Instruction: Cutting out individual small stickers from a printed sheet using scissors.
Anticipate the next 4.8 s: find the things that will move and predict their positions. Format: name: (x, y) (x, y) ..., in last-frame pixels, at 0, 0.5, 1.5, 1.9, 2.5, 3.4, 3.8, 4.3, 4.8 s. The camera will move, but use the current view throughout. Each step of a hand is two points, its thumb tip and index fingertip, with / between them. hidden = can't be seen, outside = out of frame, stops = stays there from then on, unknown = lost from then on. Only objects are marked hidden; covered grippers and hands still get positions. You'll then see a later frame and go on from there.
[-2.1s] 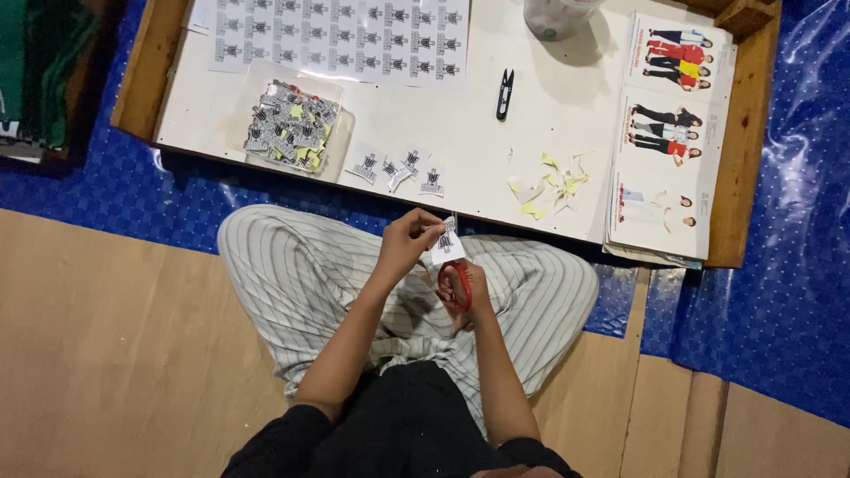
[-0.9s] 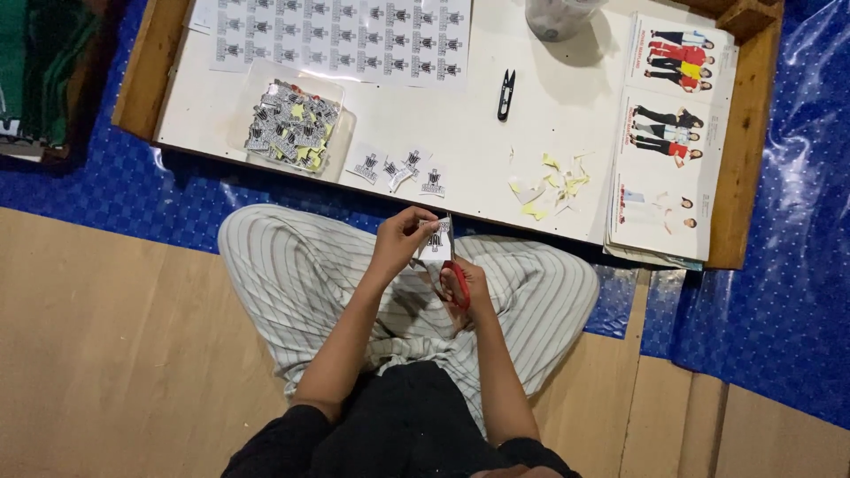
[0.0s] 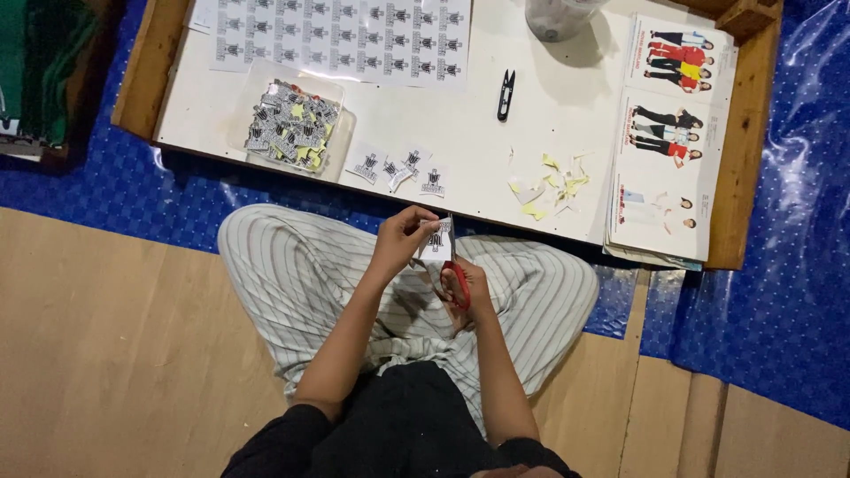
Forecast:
small white sticker with black logo: (436, 240) (433, 240) (418, 217) (424, 215) (422, 218) (430, 220) stops
left hand: (439, 227)/(437, 221) (437, 226)/(436, 220) (435, 211)/(417, 195) (442, 223)/(424, 196) (439, 226)/(421, 196) (444, 226)/(427, 208) (441, 227)/(425, 204) (440, 227)/(430, 199) (441, 225)/(431, 195)
right hand: (441, 267)/(447, 282) (442, 266)/(444, 279) (437, 269)/(432, 250) (441, 268)/(435, 249) (439, 270)/(435, 248) (445, 262)/(440, 261) (441, 267)/(436, 253) (441, 264)/(439, 276) (443, 269)/(438, 248)

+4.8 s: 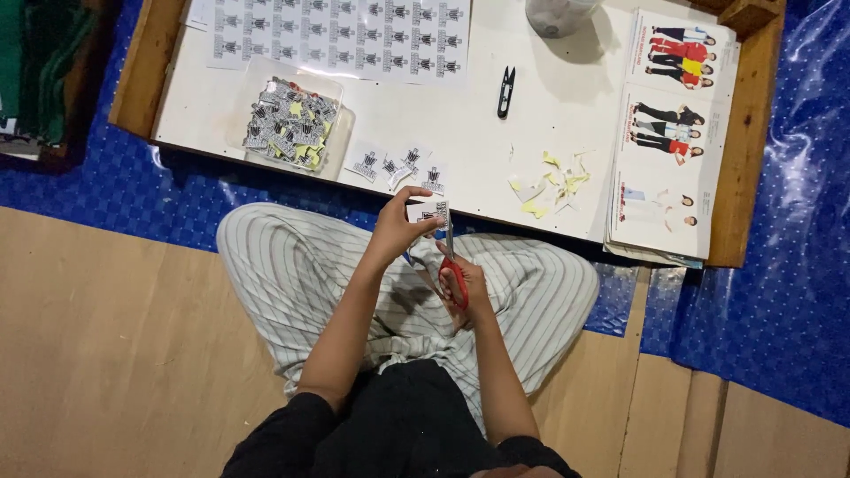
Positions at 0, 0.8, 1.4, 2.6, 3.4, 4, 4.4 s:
right hand: (443, 268)/(438, 247) (440, 261)/(439, 282) (440, 260)/(439, 277) stops

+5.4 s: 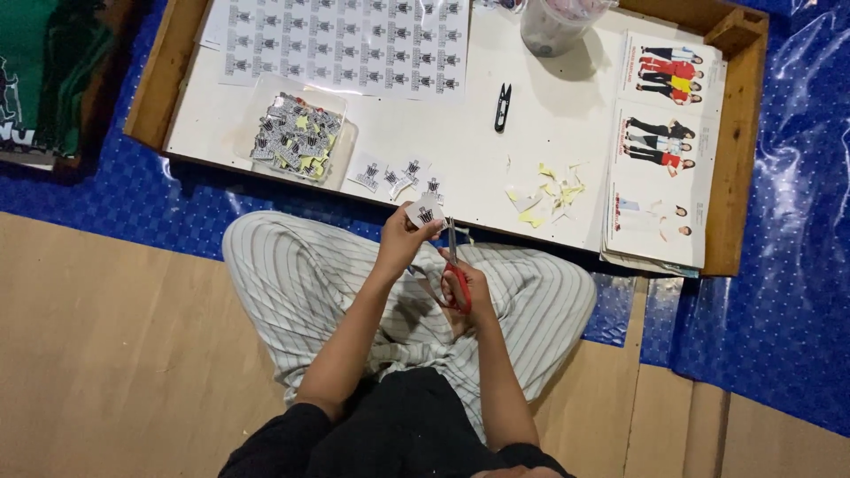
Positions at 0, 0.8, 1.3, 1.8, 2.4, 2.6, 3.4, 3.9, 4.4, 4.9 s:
red-handled scissors: (454, 267) (455, 267) (455, 266) (456, 266) (459, 265) (459, 264) (462, 263) (504, 226) (528, 217) (509, 239)
small white sticker with black logo: (425, 212) (430, 220) (431, 221) (434, 224) (438, 227) (438, 228) (441, 224) (490, 192) (514, 192) (456, 190)
left hand: (440, 222)/(427, 212) (450, 232)/(438, 218) (448, 234)/(436, 220) (451, 235)/(437, 224) (454, 232)/(442, 226) (455, 233)/(442, 228) (459, 233)/(446, 223) (506, 195)/(494, 197) (534, 193)/(520, 198) (472, 186)/(465, 185)
right hand: (446, 269)/(440, 255) (444, 265)/(444, 287) (441, 267)/(445, 285) (443, 266)/(445, 282) (453, 263)/(446, 283) (448, 263)/(447, 285) (451, 264)/(447, 273) (499, 220)/(494, 242) (525, 210)/(513, 233) (502, 226)/(499, 239)

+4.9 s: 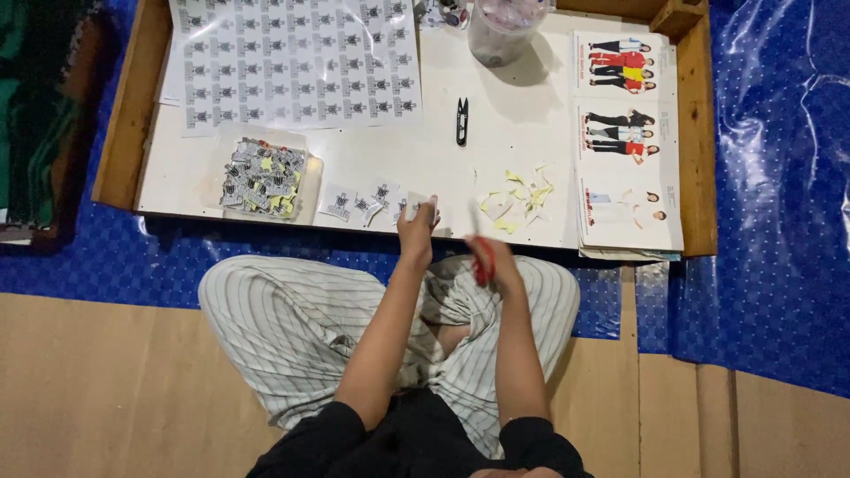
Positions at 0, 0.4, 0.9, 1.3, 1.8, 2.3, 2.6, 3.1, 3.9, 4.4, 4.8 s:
red-handled scissors: (481, 248) (481, 247) (477, 246) (473, 247) (468, 247) (478, 246) (466, 254) (441, 276) stops
small white sticker with black logo: (420, 207) (422, 212) (407, 220) (424, 230) (427, 236) (440, 251) (426, 255) (410, 251) (414, 258) stops
left hand: (435, 202)/(428, 202) (436, 214)/(433, 204) (385, 195)/(423, 205) (401, 208)/(435, 216) (427, 219)/(445, 222) (428, 248)/(418, 248) (439, 259)/(440, 249) (423, 249)/(417, 243) stops
right hand: (471, 236)/(471, 249) (469, 237)/(470, 256) (470, 241)/(464, 235) (447, 253)/(458, 225) (438, 260)/(453, 229) (452, 252)/(469, 226) (442, 262)/(454, 236) (425, 285)/(427, 291) (420, 279)/(426, 294) stops

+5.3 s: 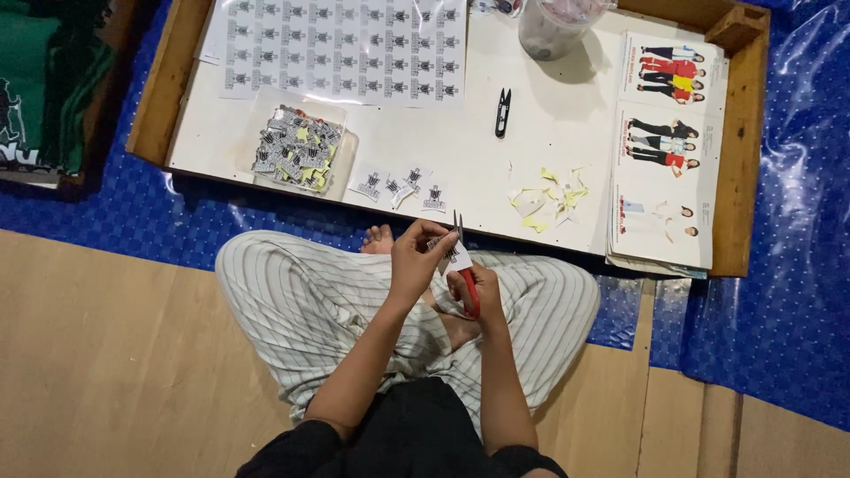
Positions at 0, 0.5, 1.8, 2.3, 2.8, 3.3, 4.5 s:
red-handled scissors: (465, 270) (466, 265) (487, 252) (485, 253) (490, 253) (495, 252) (473, 256)
small white sticker with black logo: (450, 252) (459, 249) (461, 232) (458, 239) (453, 238) (462, 237) (445, 236)
left hand: (457, 237)/(447, 236) (465, 235)/(455, 233) (454, 241)/(445, 239) (452, 249)/(441, 231) (451, 252)/(440, 233) (458, 259)/(445, 232) (446, 240)/(432, 221)
right hand: (448, 271)/(455, 289) (453, 263)/(457, 281) (463, 258)/(481, 233) (466, 253)/(478, 233) (466, 255)/(485, 233) (474, 251)/(494, 235) (448, 261)/(466, 238)

